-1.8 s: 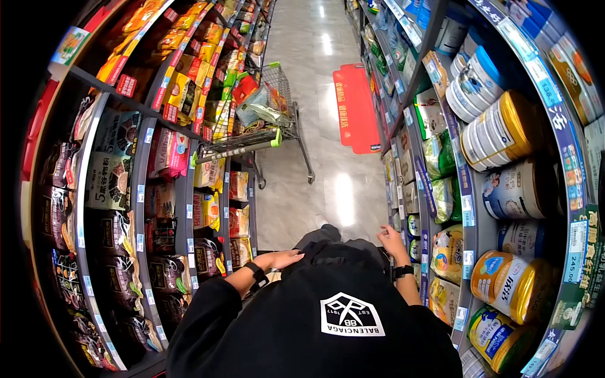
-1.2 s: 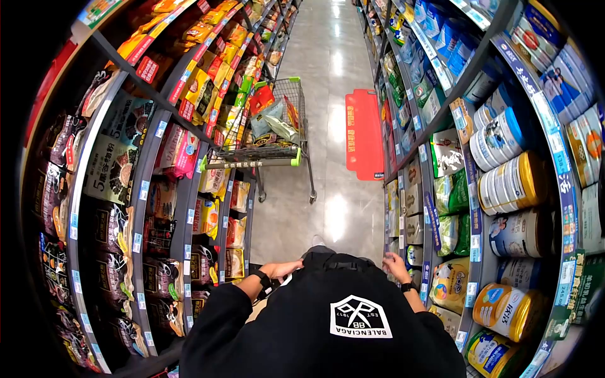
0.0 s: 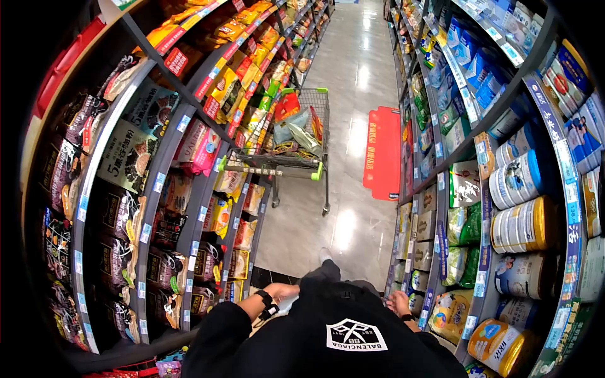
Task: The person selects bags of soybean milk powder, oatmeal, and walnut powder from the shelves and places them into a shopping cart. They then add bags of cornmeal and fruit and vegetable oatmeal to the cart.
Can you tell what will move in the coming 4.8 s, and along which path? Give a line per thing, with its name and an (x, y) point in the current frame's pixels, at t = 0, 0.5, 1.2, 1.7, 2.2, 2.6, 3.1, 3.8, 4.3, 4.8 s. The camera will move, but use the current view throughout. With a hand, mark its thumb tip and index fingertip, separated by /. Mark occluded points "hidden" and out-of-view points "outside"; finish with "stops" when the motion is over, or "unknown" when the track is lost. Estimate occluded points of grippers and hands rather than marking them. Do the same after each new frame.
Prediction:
wire shopping cart with green corners: (287, 134) (287, 134) (287, 134) (287, 141) (294, 139) (295, 138) (301, 134) (309, 116) (309, 99) (309, 99)
left hand: (303, 289)/(299, 294) (293, 282)/(292, 286) (302, 249)/(301, 251) (287, 167)/(285, 175) (275, 173)/(280, 182) (275, 167)/(277, 176) (289, 157)/(288, 169) (328, 115)/(312, 129) (320, 98)/(309, 105) (272, 25)/(263, 25)
right hand: (395, 291)/(394, 289) (389, 269)/(388, 268) (388, 230)/(388, 228) (407, 165)/(406, 164) (405, 139)/(405, 142) (391, 92)/(392, 94) (385, 87)/(383, 86) (386, 64)/(385, 65) (368, 55)/(368, 58) (350, 38)/(350, 41)

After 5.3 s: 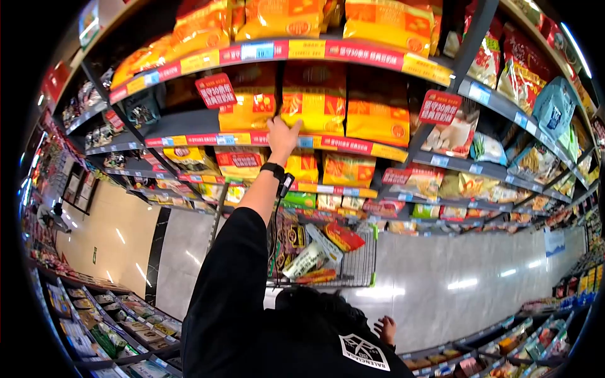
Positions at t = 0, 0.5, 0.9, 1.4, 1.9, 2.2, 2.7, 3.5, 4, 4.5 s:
red and yellow soybean milk powder bag: (314, 100) (317, 98) (325, 171) (339, 242) (351, 249) (349, 261) (364, 268) (354, 266) stops
left hand: (300, 119)/(279, 116) (315, 103)/(298, 100) (322, 199)/(319, 184) (320, 267)/(315, 245) (332, 259)/(336, 242) (336, 269)/(339, 249) (301, 282)/(292, 267) (315, 249)/(311, 236) (369, 115)/(357, 111) (368, 102)/(362, 105)
right hand: (385, 315)/(384, 313) (395, 299)/(395, 295) (386, 251)/(376, 246) (361, 246)/(357, 228) (390, 233)/(373, 238) (379, 246)/(372, 246) (368, 262)/(371, 267) (385, 289)/(383, 289) (391, 312)/(389, 310) (387, 321)/(384, 320)

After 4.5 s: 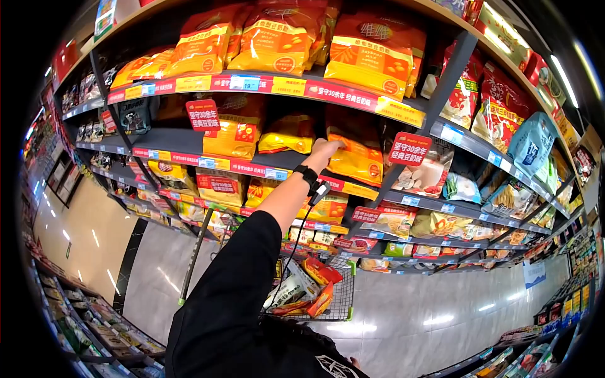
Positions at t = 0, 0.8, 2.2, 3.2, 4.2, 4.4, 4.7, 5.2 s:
wire shopping cart with green corners: (288, 285) (288, 285) (288, 285) (288, 285) (288, 285) (288, 285) (288, 285) (260, 281)
red and orange soybean milk powder bag: (354, 151) (335, 262) (349, 308) (340, 297) (344, 295) stops
left hand: (343, 140)/(338, 143) (313, 274)/(315, 273) (309, 320)/(312, 302) (292, 319)/(287, 303) (270, 319)/(263, 305) (246, 299)/(238, 288) (197, 272)/(180, 261) (202, 276)/(196, 281)
right hand: (354, 354)/(352, 354) (367, 299)/(359, 293) (348, 303)/(345, 306) (345, 293)/(346, 295) (342, 317)/(341, 318) (348, 327)/(347, 327) (348, 345)/(347, 344) outside

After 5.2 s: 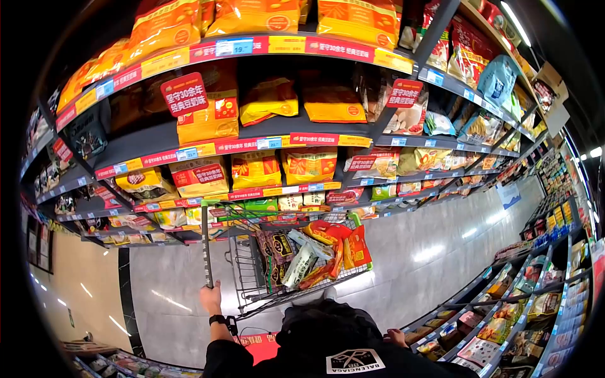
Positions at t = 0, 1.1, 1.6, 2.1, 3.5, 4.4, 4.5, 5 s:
wire shopping cart with green corners: (293, 259) (365, 254) (384, 249) (418, 241) stops
beige goji and yam oatmeal bag: (407, 113) (407, 113) (407, 113) (404, 125) (403, 220) (374, 242) (367, 248) (341, 264)
left hand: (218, 281)/(213, 289) (291, 282)/(258, 280) (307, 279)/(286, 272) (336, 313)/(320, 314) (416, 233)/(415, 229) (387, 302)/(376, 302) (385, 305)/(374, 306) (381, 303)/(368, 303)
right hand: (389, 329)/(385, 328) (428, 306)/(425, 308) (437, 204)/(434, 199) (425, 113)/(421, 111) (461, 199)/(460, 200) (408, 229)/(406, 226) (399, 235)/(396, 232) (389, 244)/(384, 242)

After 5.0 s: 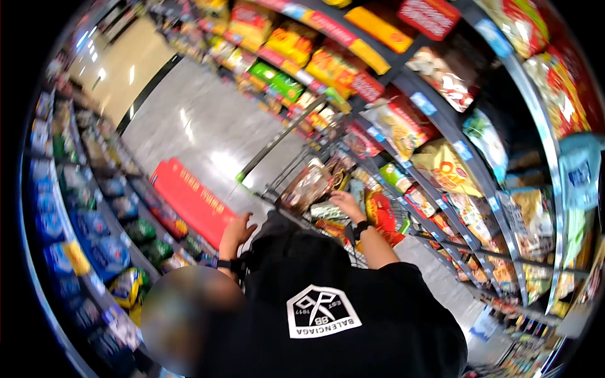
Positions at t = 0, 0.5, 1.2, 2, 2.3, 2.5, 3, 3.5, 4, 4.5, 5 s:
wire shopping cart with green corners: (323, 189) (323, 189) (323, 189) (323, 189) (350, 204) (348, 203) (342, 211) (376, 242) (374, 236) stops
blue and white oatmeal bag: (527, 222) (527, 222) (527, 222) (527, 222) (527, 222) (527, 222) (527, 222) (527, 222) (531, 221) (511, 274) (462, 291)
left hand: (256, 223)/(250, 211) (280, 211)/(277, 197) (287, 220)/(285, 205) (260, 169)/(252, 148) (262, 167)/(253, 172) (261, 167)/(252, 169) (279, 193)/(263, 183) (423, 246)/(426, 238) (534, 217)/(537, 196) (500, 280)/(506, 279) (462, 300)/(466, 285)
right hand: (330, 197)/(330, 191) (485, 176)/(482, 169) (470, 169)/(465, 159) (371, 238)/(372, 231) (374, 249)/(377, 242) (378, 256)/(382, 250) (416, 296)/(419, 290) (425, 306)/(427, 298) (431, 319)/(435, 314) (440, 317)/(450, 311) (460, 314)/(464, 304)

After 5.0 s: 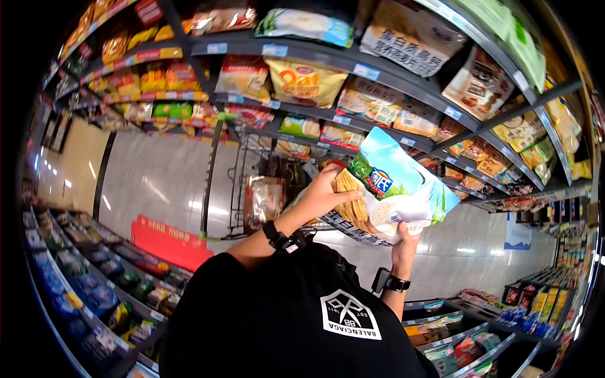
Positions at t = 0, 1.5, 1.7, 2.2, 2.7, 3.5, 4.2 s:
blue and white oatmeal bag: (389, 191) (260, 159) (265, 166) (271, 171) stops
white walnut powder bag: (479, 85) (479, 85) (479, 85) (479, 85) (479, 85) (479, 85) (488, 94)
left hand: (359, 194)/(356, 172) (265, 155)/(256, 147) (269, 159)/(258, 154) (263, 165)/(258, 162) (314, 183)/(312, 179) (445, 144)/(445, 145) (478, 79)/(470, 80)
right hand: (402, 222)/(410, 209) (366, 234)/(374, 221) (365, 240)/(374, 230) (360, 236)/(367, 225) (401, 256)/(406, 246) (431, 275)/(435, 267) (463, 229)/(464, 222)

